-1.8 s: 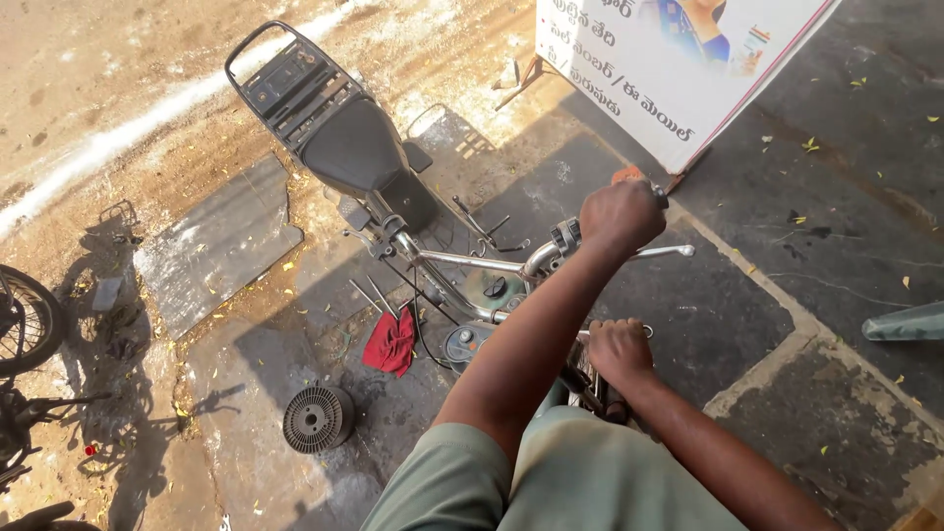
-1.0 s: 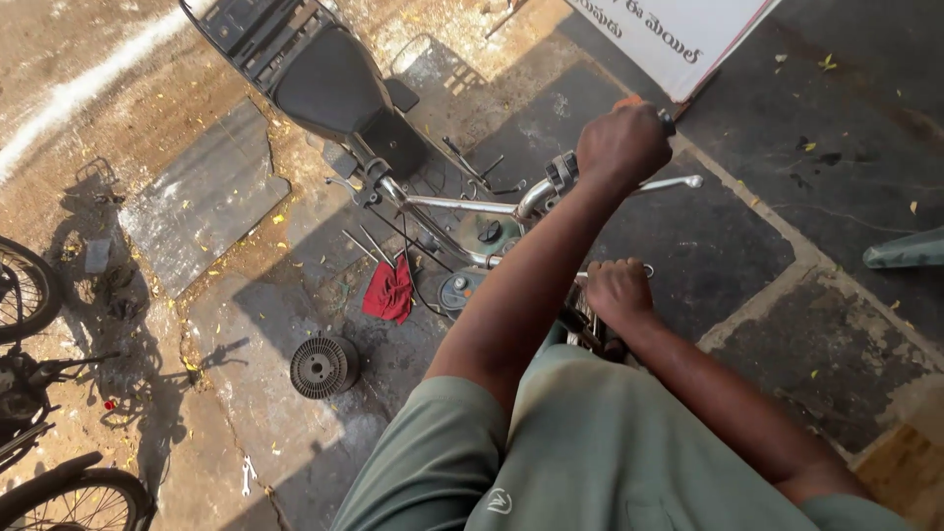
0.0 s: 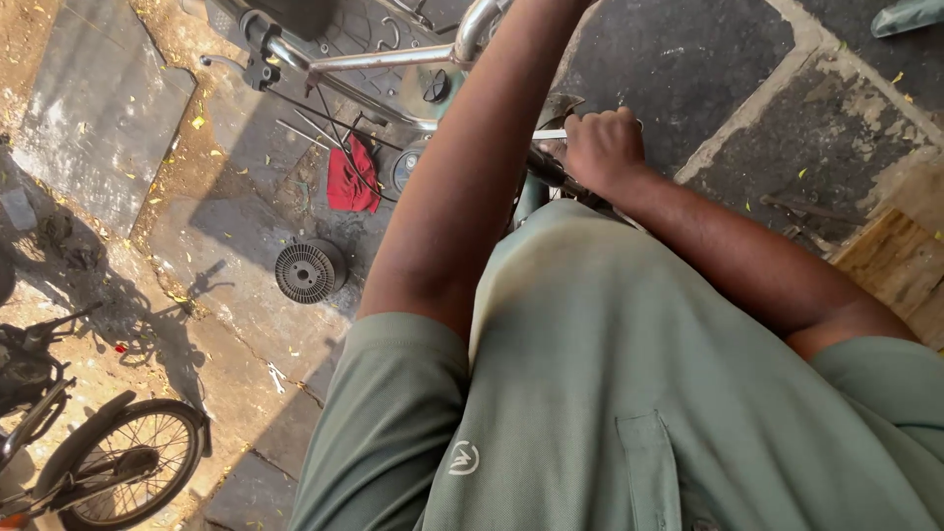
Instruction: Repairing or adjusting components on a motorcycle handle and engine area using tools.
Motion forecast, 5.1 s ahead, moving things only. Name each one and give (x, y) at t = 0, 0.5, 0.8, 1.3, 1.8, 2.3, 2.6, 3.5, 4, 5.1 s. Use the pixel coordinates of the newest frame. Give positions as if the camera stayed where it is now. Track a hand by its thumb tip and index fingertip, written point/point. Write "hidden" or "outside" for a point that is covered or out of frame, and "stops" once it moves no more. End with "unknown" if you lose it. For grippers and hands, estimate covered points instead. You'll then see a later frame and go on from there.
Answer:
motorcycle handlebar assembly: hidden hidden (482, 80) (453, 114) (483, 104) (497, 114) (515, 112) (510, 104) (509, 104) (533, 59)
silver combination wrench: (558, 134) (733, 208) (717, 258) (703, 286) (566, 178) (560, 173) (570, 173) (567, 160) (565, 170) hidden
right hand: (551, 150)/(584, 145) (739, 224)/(761, 238) (724, 273)/(743, 299) (711, 304)/(720, 308) (584, 195)/(586, 209) (565, 177)/(565, 197) (570, 172)/(567, 190) (560, 167)/(555, 186) (554, 172)/(552, 190) (598, 279)/(603, 270)

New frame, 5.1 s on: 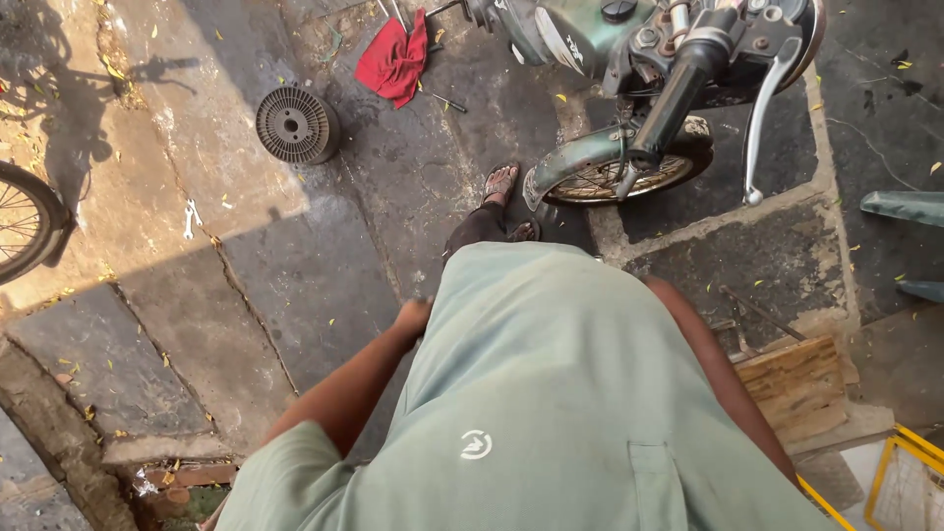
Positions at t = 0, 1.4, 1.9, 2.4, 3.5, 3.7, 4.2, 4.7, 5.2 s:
silver combination wrench: hidden (498, 122) (491, 65) (443, 122) outside stops
red cloth rag: (392, 62) (392, 62) (392, 62) (392, 62) (392, 62) (392, 62) (374, 9) outside outside
left hand: (435, 286)/(431, 293) (314, 188)/(320, 178) (274, 90)/(281, 88) (245, 32)/(243, 33) outside outside outside outside outside
right hand: (628, 291)/(629, 283) (520, 157)/(528, 165) (512, 110)/(522, 113) (453, 172)/(459, 184) (392, 46)/(396, 43) (358, 22)/(371, 18) (379, 50)/(380, 54) (410, 36)/(417, 26) (401, 37)/(402, 36)

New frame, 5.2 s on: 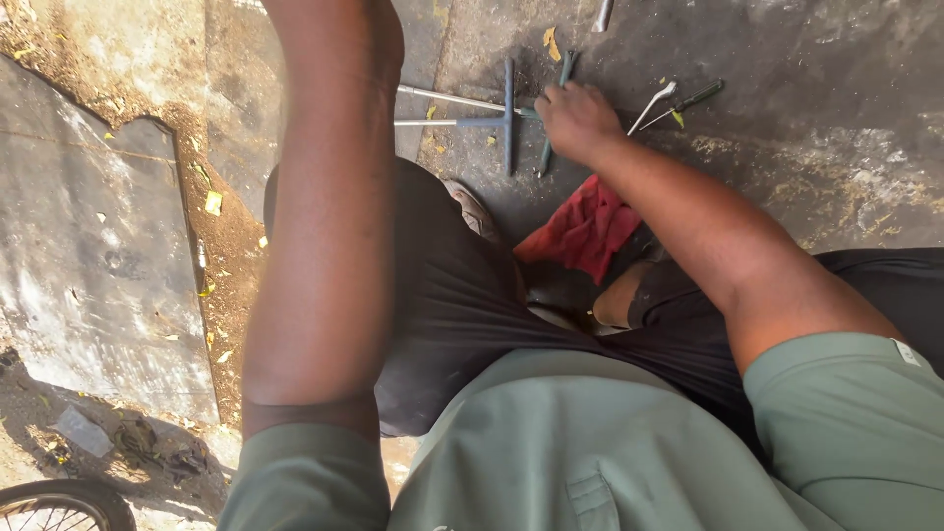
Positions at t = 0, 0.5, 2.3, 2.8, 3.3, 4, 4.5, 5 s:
teal T-handle socket wrench: (487, 105) (465, 136) (389, 111) (437, 125) (420, 115) (395, 120) (389, 178) (399, 119)
right hand: (550, 120)/(549, 115) (515, 139)/(517, 137) (418, 171)/(432, 178) (461, 161)/(470, 168) (453, 108)/(462, 120) (429, 78)/(435, 104) (407, 95)/(377, 85) (391, 139)/(361, 92)

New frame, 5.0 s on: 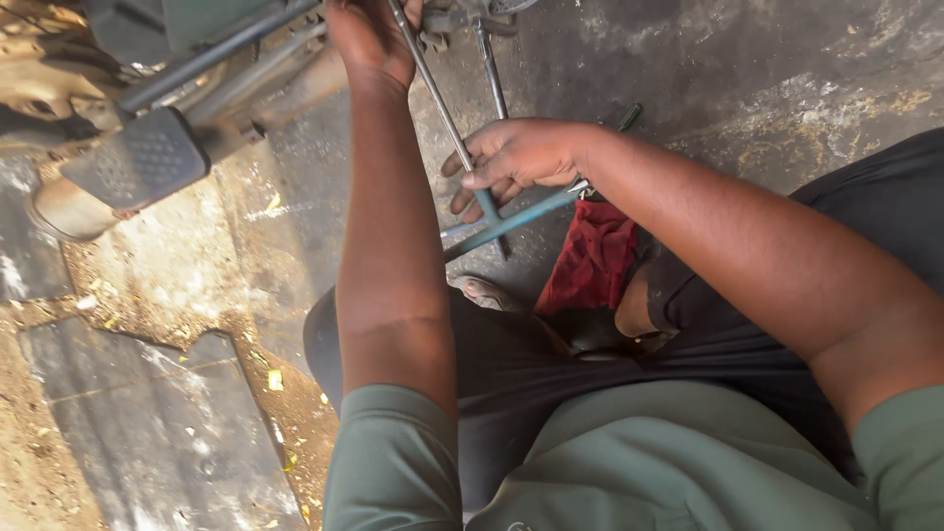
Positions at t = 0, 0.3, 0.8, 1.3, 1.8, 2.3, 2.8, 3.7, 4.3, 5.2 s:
teal T-handle socket wrench: (454, 136) (429, 107) (435, 86) (423, 93) (426, 91) (422, 96) (418, 93) (428, 95) (430, 87) (440, 50)
right hand: (462, 180)/(441, 169) (449, 192)/(439, 161) (474, 155)/(443, 145) (456, 178)/(445, 163) (460, 165)/(445, 161) (457, 166)/(435, 153) (450, 190)/(464, 156) (459, 175)/(475, 176) (503, 192)/(474, 132) (489, 161)/(514, 82)

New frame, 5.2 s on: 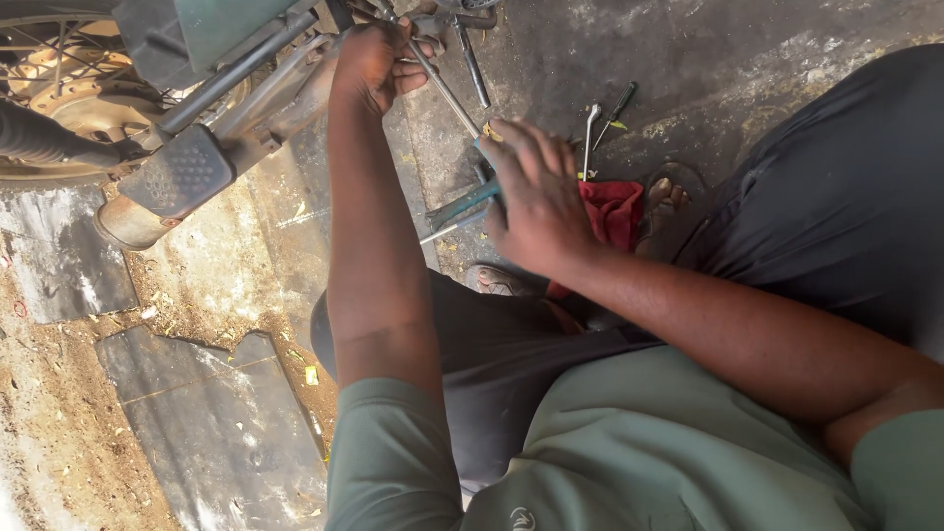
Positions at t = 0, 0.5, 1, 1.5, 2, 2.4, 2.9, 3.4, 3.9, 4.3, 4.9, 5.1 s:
teal T-handle socket wrench: (456, 103) (447, 115) (441, 116) (445, 112) (428, 108) (448, 110) (429, 118) (432, 113) (414, 103) (416, 122) (432, 125) (433, 152)
left hand: (406, 23)/(418, 34) (396, 17)/(407, 32) (382, 11)/(401, 26) (392, 18)/(403, 31) (382, 20)/(398, 35) (376, 7)/(392, 27) (375, 35)/(406, 45) (386, 30)/(406, 49) (380, 32)/(398, 43) (378, 37)/(398, 48) (394, 49)/(409, 50) (411, 78)/(418, 80)
right hand: (501, 191)/(514, 119) (511, 166)/(566, 134) (474, 178)/(475, 143) (477, 191)/(479, 116) (473, 194)/(472, 140) (459, 203)/(477, 110) (444, 145)/(427, 119) (453, 186)/(431, 109) (448, 178)/(406, 149) (447, 195)/(451, 131) (438, 184)/(445, 131) (498, 216)/(475, 180)

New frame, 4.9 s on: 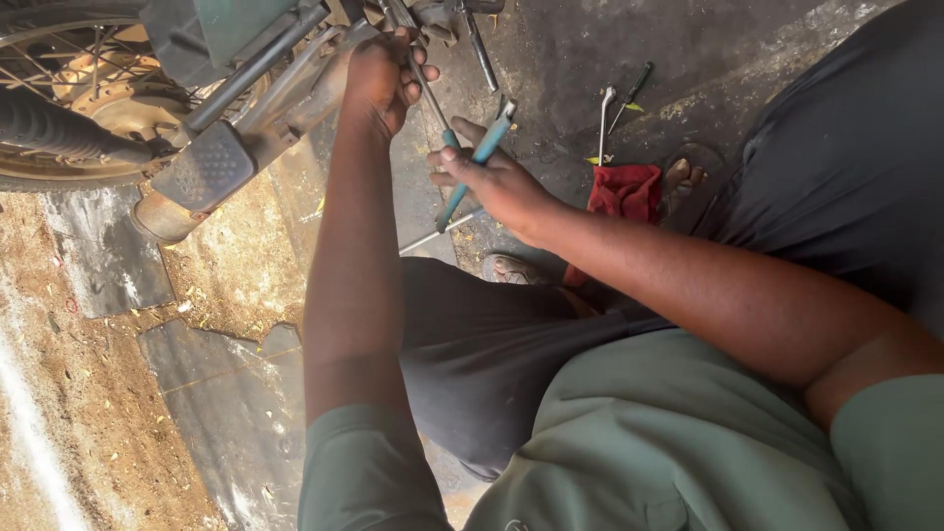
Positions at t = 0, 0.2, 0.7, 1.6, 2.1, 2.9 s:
teal T-handle socket wrench: (438, 115) (440, 143) (494, 143) (428, 131) stops
small dark-handled screwdriver: (633, 93) (633, 93) (656, 95) (471, 153) outside outside
left hand: (402, 33)/(417, 33) (419, 63)/(427, 64) (466, 169)/(473, 167) outside (374, 3)/(385, 2) (367, 6)/(385, 3)
right hand: (444, 175)/(452, 120) (505, 207)/(483, 169) (639, 131)/(639, 132) (493, 177)/(498, 183) (399, 32)/(403, 24) (394, 20)/(405, 24)

